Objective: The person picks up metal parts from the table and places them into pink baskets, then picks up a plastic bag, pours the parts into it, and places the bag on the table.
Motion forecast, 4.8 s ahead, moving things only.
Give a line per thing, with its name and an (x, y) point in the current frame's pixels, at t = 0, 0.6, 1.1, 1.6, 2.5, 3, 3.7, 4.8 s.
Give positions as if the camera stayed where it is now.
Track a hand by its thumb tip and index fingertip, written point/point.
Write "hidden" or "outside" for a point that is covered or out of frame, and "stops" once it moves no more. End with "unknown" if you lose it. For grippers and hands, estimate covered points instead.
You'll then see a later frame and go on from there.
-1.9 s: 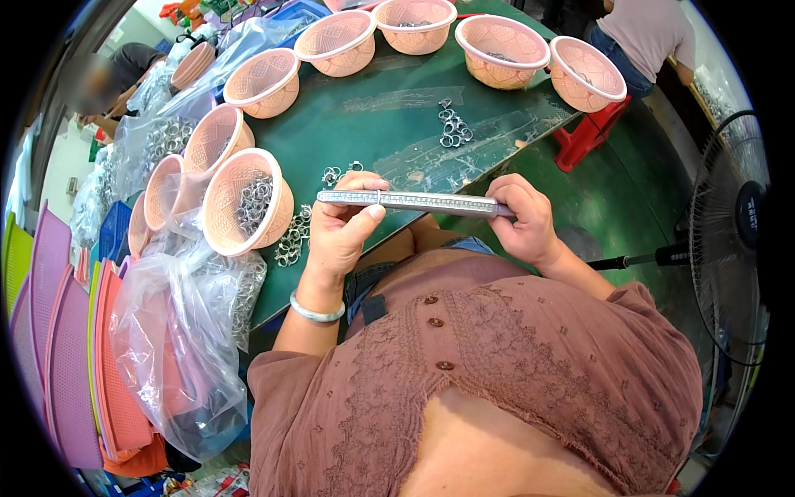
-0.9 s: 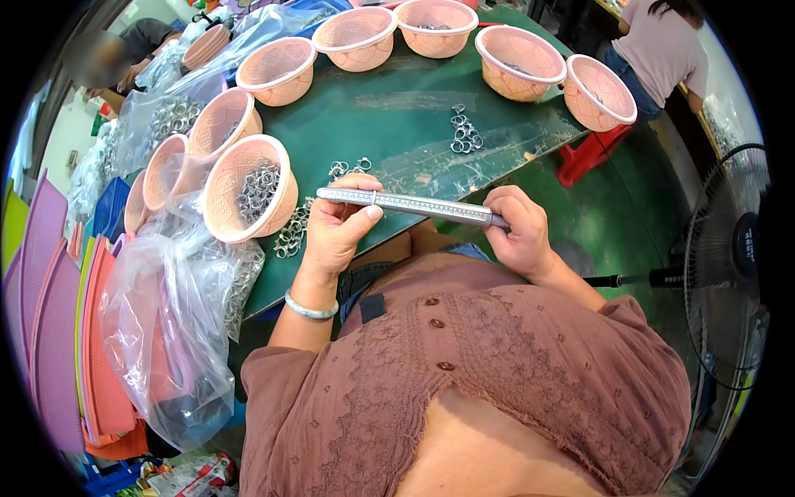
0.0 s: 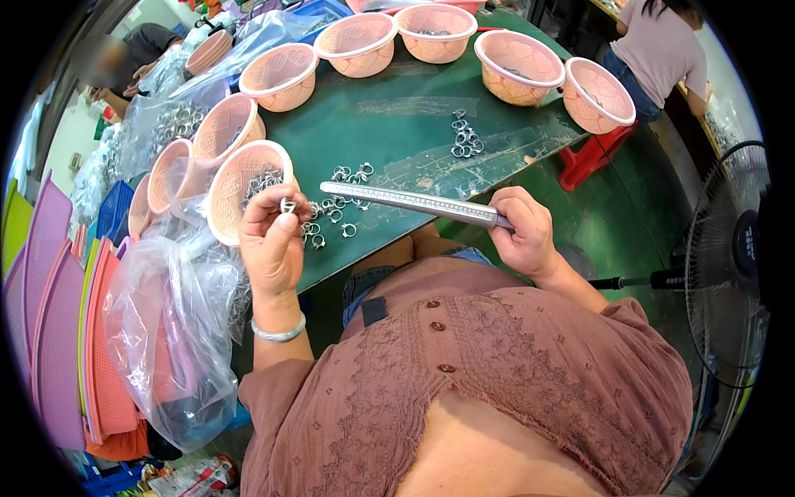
metal ring sizing stick: (420, 201) (426, 195) (413, 191) (394, 195) (387, 203) (430, 171) (472, 132) (462, 163)
silver ring: (287, 206) (121, 204) (225, 185) (347, 187) (340, 198) (160, 136) hidden hidden
left hand: (290, 220)/(286, 192) (130, 209)/(120, 194) (220, 198)/(220, 171) (350, 207)/(352, 174) (335, 208)/(334, 182) (172, 135)/(163, 124) (416, 154)/(416, 133) (414, 142)/(417, 127)
right hand: (496, 224)/(499, 214) (497, 217)/(500, 208) (486, 212)/(493, 205) (482, 213)/(483, 203) (475, 216)/(476, 205) (495, 203)/(503, 197) (515, 187)/(524, 185) (516, 204)/(523, 196)

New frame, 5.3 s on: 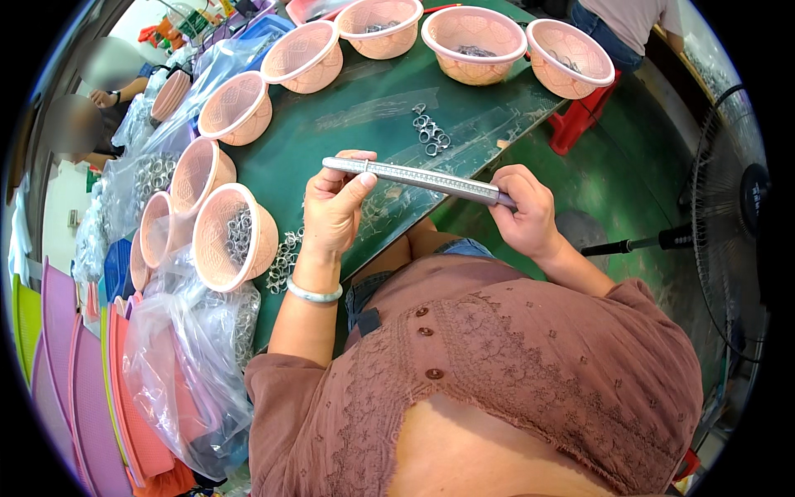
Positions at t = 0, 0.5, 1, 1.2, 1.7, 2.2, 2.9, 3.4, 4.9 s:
metal ring sizing stick: (422, 178) (412, 183) (443, 135) (455, 127) (476, 130) (444, 160) (413, 191) (408, 199) (454, 158)
silver ring: hidden hidden hidden hidden (393, 97) (377, 139) (347, 187) (273, 202) hidden
left hand: (370, 180)/(368, 157) (350, 181)/(347, 161) (244, 188)/(224, 171) (367, 133)/(357, 119) (395, 101)/(393, 102) (375, 144)/(365, 104) (348, 199)/(330, 148) (290, 206)/(273, 174) (364, 134)/(370, 113)
right hand: (495, 200)/(501, 191) (489, 201)/(495, 193) (500, 177)/(509, 172) (507, 174)/(517, 169) (522, 176)/(532, 173) (507, 192)/(514, 182) (493, 205)/(497, 198) (487, 212)/(490, 202) (511, 194)/(518, 186)

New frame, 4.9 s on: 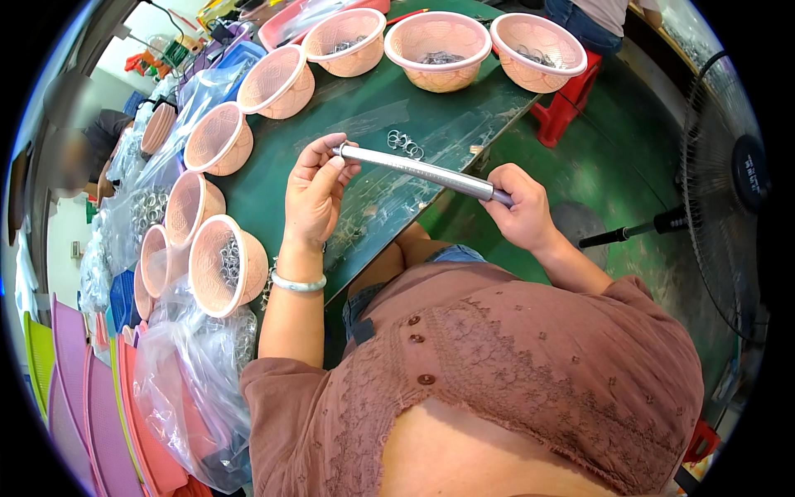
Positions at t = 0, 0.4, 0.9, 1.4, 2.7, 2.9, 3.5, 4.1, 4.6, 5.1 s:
metal ring sizing stick: (426, 170) (397, 197) (385, 215) (370, 222) (443, 138) (451, 140) (451, 146) (434, 164) (409, 187) (395, 199)
silver ring: (340, 150) (355, 193) (343, 216) (330, 225) hidden hidden hidden hidden hidden hidden
silver ring: hidden hidden hidden hidden hidden hidden (344, 145) (346, 140) (368, 180) (355, 197)
left hand: (334, 158)/(339, 136) (357, 202)/(324, 155) (346, 224)/(303, 175) (333, 236)/(281, 182) (360, 154)/(356, 132) (390, 149)/(383, 131) (367, 144)/(360, 139) (344, 148)/(351, 134) (363, 191)/(367, 165) (352, 212)/(354, 182)
right hand: (489, 199)/(495, 190) (473, 211)/(477, 203) (469, 220)/(469, 213) (459, 223)/(461, 217) (498, 184)/(511, 179) (503, 184)/(515, 179) (503, 185)/(512, 179) (496, 197)/(502, 189) (483, 205)/(487, 196) (477, 210)/(479, 202)

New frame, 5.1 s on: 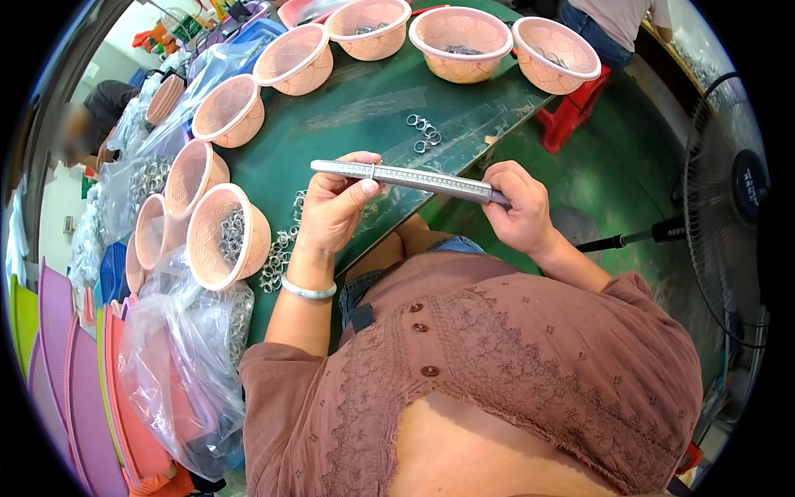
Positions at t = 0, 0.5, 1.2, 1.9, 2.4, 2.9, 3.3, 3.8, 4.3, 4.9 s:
metal ring sizing stick: (412, 178) (420, 165) (470, 123) (442, 151) (417, 172) (406, 185) (402, 187) (441, 144) (471, 123) (447, 148)
silver ring: (374, 171) (176, 155) hidden hidden hidden hidden hidden hidden hidden hidden
silver ring: hidden hidden (409, 120) (353, 113) (375, 163) (366, 181) (364, 183) hidden hidden hidden
silver ring: hidden hidden hidden hidden hidden hidden hidden hidden (419, 126) (356, 109)
left hand: (369, 186)/(374, 157) (179, 156)/(177, 150) (409, 130)/(411, 113) (347, 114)/(361, 101) (380, 175)/(385, 152) (368, 192)/(365, 167) (360, 192)/(357, 169) (181, 146)/(170, 141) (413, 134)/(423, 114) (346, 106)/(365, 101)
right hand: (490, 197)/(493, 188) (488, 194)/(497, 188) (515, 175)/(524, 170) (502, 186)/(510, 179) (490, 196)/(495, 187) unknown

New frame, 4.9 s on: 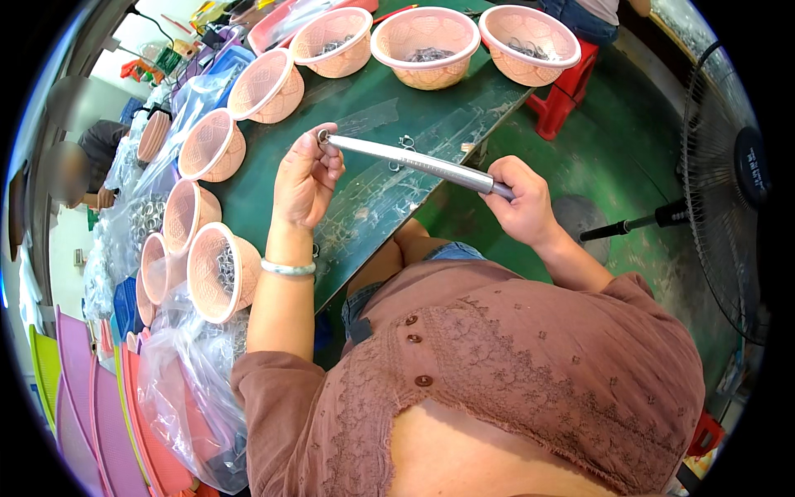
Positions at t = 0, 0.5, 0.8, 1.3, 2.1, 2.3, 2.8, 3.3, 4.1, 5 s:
metal ring sizing stick: (422, 162) (398, 185) (387, 202) (370, 235) (412, 182) (431, 151) (446, 160) (427, 180) (398, 212) (381, 219)
silver ring: (323, 137) (330, 175) (323, 201) (307, 244) hidden hidden hidden hidden hidden hidden
silver ring: hidden (394, 165) (394, 165) (394, 165) (394, 165) (394, 165) (354, 151) (332, 168) (349, 216) (330, 223)
left hand: (312, 136)/(331, 126) (328, 186)/(334, 164) (321, 214)/(324, 189) (310, 255)/(307, 230) (305, 242)/(288, 226) (359, 197)/(347, 176) (356, 156)/(358, 154) (327, 171)/(334, 159) (351, 228)/(353, 199) (333, 230)/(333, 209)
right hand: (489, 191)/(496, 183) (474, 205)/(477, 195) (469, 212)/(470, 204) (456, 228)/(456, 221) (480, 201)/(486, 194) (491, 188)/(499, 183) (504, 193)/(511, 187) (493, 204)/(499, 196) (481, 215)/(482, 207) (463, 221)/(462, 215)

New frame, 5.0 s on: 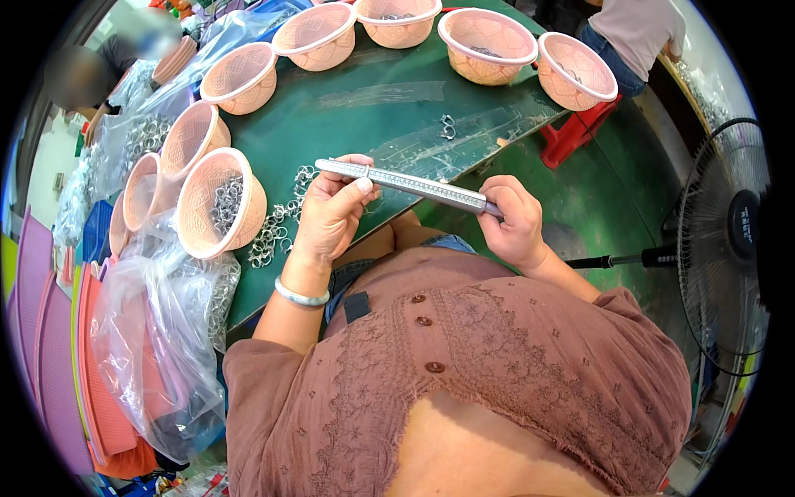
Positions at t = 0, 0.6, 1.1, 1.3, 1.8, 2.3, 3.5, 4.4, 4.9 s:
metal ring sizing stick: (412, 184) (390, 181) (385, 177) (384, 179) (394, 170) (444, 140) (474, 144) (417, 170) (401, 179)
silver ring: (366, 171) (343, 168) (340, 164) (338, 164) (328, 154) (116, 156) hidden hidden hidden
silver ring: (448, 133) (448, 133) (448, 133) (448, 133) (448, 133) hidden (405, 100) (379, 151) (355, 169)
left hand: (364, 181)/(367, 162) (347, 182)/(341, 156) (340, 173)/(337, 149) (338, 176)/(335, 151) (330, 155)/(334, 139) (128, 150)/(120, 150) (387, 103)/(390, 99) (371, 168)/(377, 139) (354, 183)/(358, 156)
right hand: (485, 208)/(488, 200) (473, 209)/(480, 199) (473, 205)/(480, 194) (474, 210)/(480, 197) (473, 206)/(482, 196) (503, 188)/(513, 181) (519, 194)/(529, 189) (490, 204)/(497, 195) (480, 205)/(485, 197)

